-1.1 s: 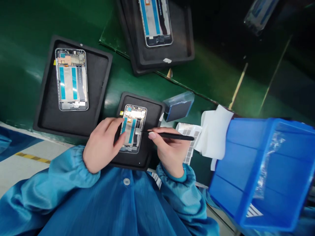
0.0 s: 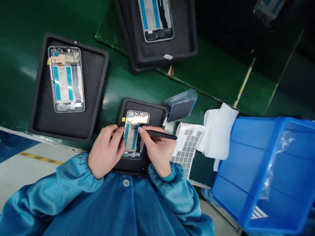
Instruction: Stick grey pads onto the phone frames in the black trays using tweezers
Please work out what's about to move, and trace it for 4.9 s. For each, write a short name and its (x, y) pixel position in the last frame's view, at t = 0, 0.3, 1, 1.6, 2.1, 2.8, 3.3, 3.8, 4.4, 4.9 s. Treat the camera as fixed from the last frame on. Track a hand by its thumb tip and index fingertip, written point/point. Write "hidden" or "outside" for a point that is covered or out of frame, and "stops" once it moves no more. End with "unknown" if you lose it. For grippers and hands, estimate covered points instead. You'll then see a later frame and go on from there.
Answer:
black tweezers: (158, 134) (158, 134) (172, 140) (175, 143) (237, 161) (240, 144) (232, 141) (223, 138) (216, 137) (162, 124)
clear film with black pads: (181, 106) (181, 106) (181, 106) (181, 106) (180, 107) (193, 118) (188, 117) (182, 116) (184, 113) (184, 113)
left hand: (120, 139)/(125, 128) (122, 139)/(126, 128) (127, 138)/(136, 127) (126, 138)/(134, 126) (171, 108)/(174, 100) (190, 120)/(188, 120) (186, 119)/(185, 119) (179, 118)/(178, 118) (147, 100)/(150, 87) (123, 127)/(128, 119)
right hand: (141, 129)/(142, 127) (140, 129)/(142, 127) (154, 133)/(156, 131) (157, 138)/(159, 135) (207, 148)/(213, 147) (214, 132)/(222, 129) (207, 130)/(215, 127) (200, 127)/(207, 125) (188, 128)/(194, 125) (144, 121)/(146, 121)

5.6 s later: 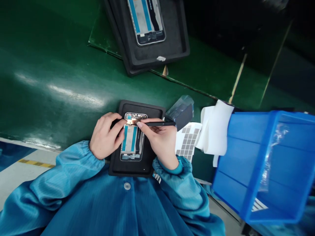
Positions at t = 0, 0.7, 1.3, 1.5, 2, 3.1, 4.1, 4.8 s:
black tweezers: (156, 124) (156, 124) (175, 154) (175, 157) (175, 162) (210, 172) (246, 170) (278, 161)
black tray with phone frame: (137, 138) (137, 138) (135, 141) (127, 138) hidden (35, 89) stops
black tray with phone frame: (154, 25) (154, 25) (154, 25) (154, 25) (154, 25) (148, 55) (134, 146) (134, 146)
clear film with black pads: (181, 113) (181, 113) (181, 113) (181, 113) (181, 113) (181, 113) (183, 112) (200, 124)
left hand: (122, 129)/(127, 121) (124, 133)/(130, 125) (118, 130)/(115, 120) (114, 128)/(111, 113) unknown
right hand: (139, 122)/(140, 122) (138, 123)/(140, 122) (160, 148)/(162, 145) (156, 152)/(157, 149) (160, 163)/(159, 156) (196, 170)/(190, 163) (228, 164)/(226, 158) (246, 146)/(261, 143)

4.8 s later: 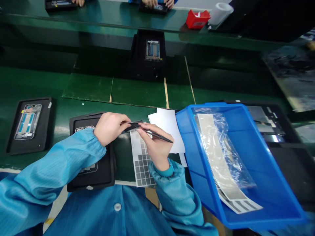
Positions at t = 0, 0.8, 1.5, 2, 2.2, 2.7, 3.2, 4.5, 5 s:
black tweezers: (154, 134) (150, 134) (145, 131) (145, 127) (126, 127) (97, 129) (95, 130) (95, 131) (157, 150)
clear film with black pads: (133, 127) (131, 127) (130, 126) (126, 130) stops
left hand: (128, 123)/(129, 123) (127, 125)/(128, 125) (124, 124)/(126, 124) (117, 125)/(116, 115) (88, 135)/(90, 130) (79, 144)/(79, 135) (79, 144)/(80, 135) (79, 144)/(82, 135) (104, 142)/(108, 137)
right hand: (138, 130)/(141, 126) (135, 130)/(137, 127) (130, 128)/(133, 125) (128, 124)/(133, 122) (112, 127)/(118, 126) (85, 131)/(90, 131) (83, 132)/(87, 132) (84, 133)/(87, 132) (145, 147)/(149, 145)

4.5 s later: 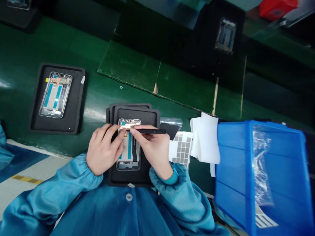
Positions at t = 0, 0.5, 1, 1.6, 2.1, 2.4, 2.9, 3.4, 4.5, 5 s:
black tweezers: (148, 131) (212, 165) (201, 172) (201, 173) (224, 183) (199, 171) (169, 157) (152, 140) (150, 140) (160, 149)
small grey pad: hidden hidden hidden hidden (188, 169) (159, 163) (136, 153) (130, 135) (129, 134) hidden
left hand: (120, 140)/(125, 130) (160, 147)/(161, 140) (175, 150)/(175, 150) (176, 150)/(175, 150) (191, 165)/(184, 162) (155, 158)/(155, 163) (129, 146)/(129, 145) (116, 141)/(118, 136) (120, 145)/(123, 134) (119, 145)/(127, 137)
right hand: (132, 129)/(134, 129) (195, 157)/(198, 155) (187, 167)/(189, 165) (187, 167)/(188, 165) (199, 174)/(204, 172) (174, 166)/(180, 163) (147, 152)/(151, 151) (134, 136)/(137, 135) (133, 135)/(135, 134) (142, 142)/(144, 140)

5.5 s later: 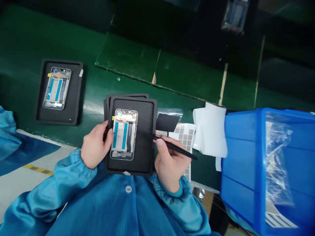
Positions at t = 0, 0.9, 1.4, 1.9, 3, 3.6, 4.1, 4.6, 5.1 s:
black tweezers: (174, 147) (217, 166) (207, 172) (206, 172) (211, 174) (197, 168) (170, 151) (145, 119) (145, 119)
black tray with phone frame: (130, 135) (95, 97) (95, 97) (95, 97) hidden hidden hidden hidden hidden
small grey pad: hidden hidden hidden hidden hidden (158, 159) (139, 148) (125, 120) (125, 119)
left hand: (111, 131)/(109, 122) (156, 130)/(158, 119) (172, 155)/(182, 146) (172, 156)/(182, 145) (177, 150)/(180, 145) (157, 154)/(157, 158) (128, 138)/(131, 136) (117, 130)/(117, 121) (116, 130)/(118, 121)
right hand: (158, 140)/(162, 138) (198, 159)/(201, 156) (191, 167)/(192, 165) (190, 167)/(193, 165) (192, 167)/(195, 166) (173, 162)/(178, 160) (149, 147)/(152, 147) (130, 118)/(132, 119) (129, 117)/(131, 118)

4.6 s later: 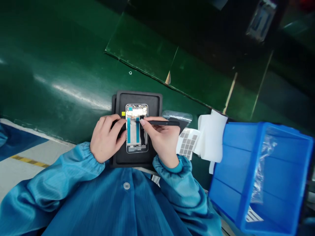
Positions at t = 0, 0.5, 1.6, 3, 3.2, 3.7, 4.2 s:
black tweezers: (160, 123) (159, 122) (193, 143) (217, 142) (216, 141) (207, 126) (157, 108)
clear film with black pads: (178, 119) (178, 119) (178, 119) (184, 131) (183, 131) (180, 127) hidden
left hand: (125, 130)/(126, 120) (124, 130)/(126, 120) (126, 131)/(130, 124) (181, 124)/(177, 125) (180, 123)/(175, 124) (145, 116)/(150, 107) (126, 125)/(129, 115)
right hand: (142, 120)/(144, 120) (141, 118)/(143, 119) (173, 135)/(177, 134) (200, 133)/(204, 131) (200, 133)/(202, 131) (184, 122)/(184, 120) (139, 111)/(141, 111)

